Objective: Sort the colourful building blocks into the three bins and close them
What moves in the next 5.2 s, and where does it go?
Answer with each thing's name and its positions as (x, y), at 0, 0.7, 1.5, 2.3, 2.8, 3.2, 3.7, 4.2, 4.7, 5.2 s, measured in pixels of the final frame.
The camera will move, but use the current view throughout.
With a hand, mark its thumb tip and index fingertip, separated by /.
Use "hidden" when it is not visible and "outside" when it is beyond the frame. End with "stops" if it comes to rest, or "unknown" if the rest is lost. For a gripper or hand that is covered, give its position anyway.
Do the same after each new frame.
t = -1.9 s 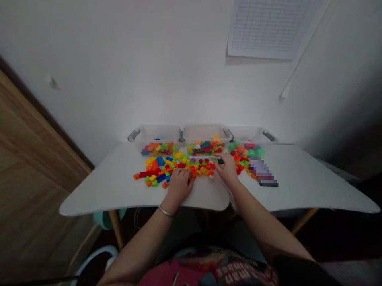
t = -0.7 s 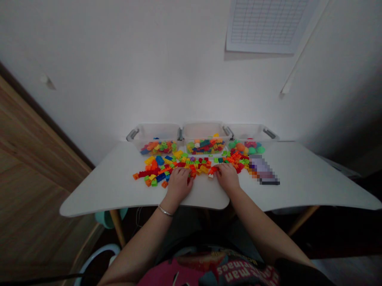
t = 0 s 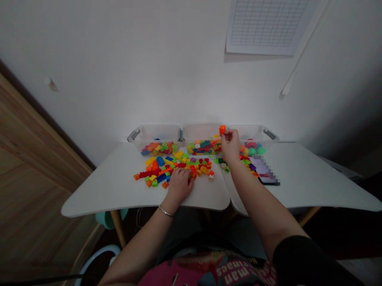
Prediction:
orange building block: (223, 130) (210, 132) hidden hidden hidden hidden hidden hidden hidden hidden
small orange building block: (211, 172) (211, 172) (211, 172) (211, 172) (211, 173) (217, 172) (225, 163) (224, 130) (218, 138) hidden
right hand: (224, 135)/(222, 132) (208, 130)/(209, 135) (200, 130)/(206, 135) (211, 176)/(208, 170) (217, 180)/(208, 173) (218, 175)/(215, 169) (224, 166)/(224, 160) (222, 132)/(223, 127) (217, 136)/(215, 137) (218, 149)/(214, 147)

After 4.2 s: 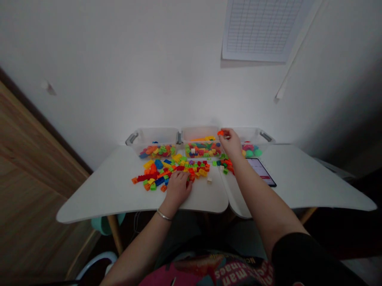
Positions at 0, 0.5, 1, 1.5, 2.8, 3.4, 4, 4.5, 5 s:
small orange building block: (221, 133) (216, 141) hidden hidden hidden hidden hidden hidden hidden
small white building block: (209, 180) (209, 180) (209, 180) (209, 179) (220, 135) hidden hidden hidden hidden
right hand: (219, 135)/(220, 130) (215, 139)/(213, 140) (216, 152)/(212, 150) (210, 180)/(209, 174) (219, 135)/(222, 136) (216, 138)/(219, 138) (204, 169)/(205, 164) (204, 176)/(202, 169) (206, 176)/(203, 173)

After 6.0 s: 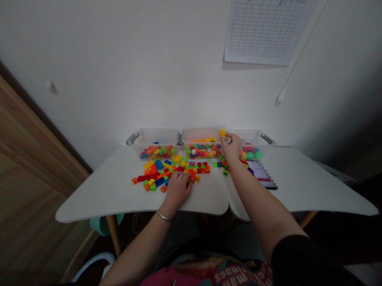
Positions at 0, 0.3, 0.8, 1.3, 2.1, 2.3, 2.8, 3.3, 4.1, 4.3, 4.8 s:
bunch of colourful building blocks: (157, 176) (157, 176) (157, 176) (157, 176) (165, 176) (173, 175) (180, 177) (184, 178) (184, 178) (186, 177) (185, 175)
left hand: (190, 182)/(191, 176) (190, 182)/(190, 176) (190, 182)/(190, 176) (190, 182)/(191, 176) (161, 173)/(151, 169) (170, 173)/(160, 167) (183, 174)/(176, 165) (189, 174)/(183, 163) (191, 190)/(186, 169) (192, 184)/(188, 169) (189, 182)/(183, 170)
right hand: (222, 137)/(225, 136) (220, 139)/(222, 139) (220, 142)/(221, 139) (199, 179)/(199, 174) (194, 187)/(193, 175) (194, 189)/(192, 177) (192, 193)/(190, 178) (197, 188)/(192, 178) (200, 185)/(196, 175) (202, 183)/(199, 174) (203, 182)/(204, 173)

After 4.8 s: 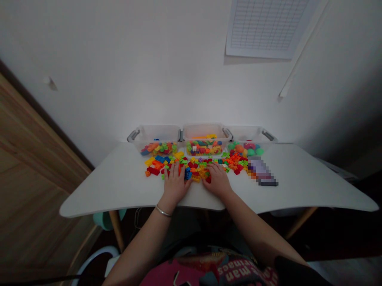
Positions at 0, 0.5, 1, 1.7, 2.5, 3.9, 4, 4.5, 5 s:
yellow building block: (201, 171) (201, 171) (201, 171) (224, 141) (216, 134) hidden hidden hidden hidden
light orange building block: hidden hidden hidden (215, 179) (215, 179) (217, 177) (218, 176) (229, 159) (221, 135)
right hand: (204, 178)/(204, 169) (204, 177)/(204, 173) (204, 175)/(202, 171) (224, 146)/(226, 142) (218, 137)/(220, 134) (216, 181)/(215, 175) (217, 179)/(216, 175) (228, 160)/(229, 157) (220, 135)/(222, 132)

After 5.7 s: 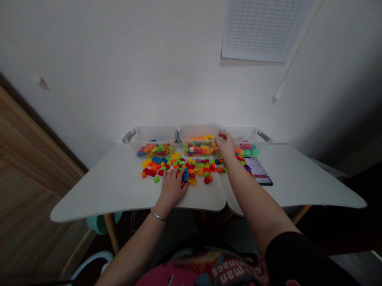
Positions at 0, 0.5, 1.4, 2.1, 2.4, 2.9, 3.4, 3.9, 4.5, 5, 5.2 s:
orange building block: (207, 175) (207, 175) (207, 174) (211, 172) (225, 147) (217, 134) hidden hidden hidden hidden hidden
right hand: (216, 138)/(218, 134) (212, 165)/(212, 160) (211, 179)/(210, 175) (215, 171)/(215, 166) (223, 148)/(224, 144) (215, 135)/(217, 133) (215, 135)/(217, 132) (209, 149)/(209, 142) (212, 175)/(211, 171) stops

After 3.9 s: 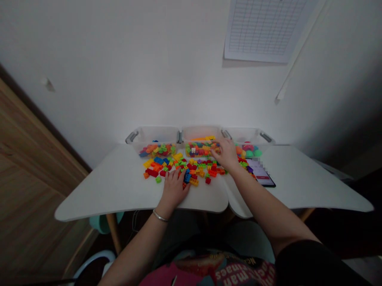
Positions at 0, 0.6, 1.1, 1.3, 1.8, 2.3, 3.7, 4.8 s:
red-orange building block: (213, 173) (213, 173) (213, 173) (213, 174) (228, 144) (217, 135) hidden hidden
dark red building block: (208, 180) (208, 180) (208, 180) (208, 180) (208, 180) (208, 180) (209, 180) (224, 151)
right hand: (211, 150)/(211, 143) (214, 176)/(213, 172) (215, 176)/(213, 171) (216, 176)/(214, 173) (228, 148)/(229, 145) (217, 140)/(219, 136) (209, 184)/(207, 179) (224, 155)/(225, 151)

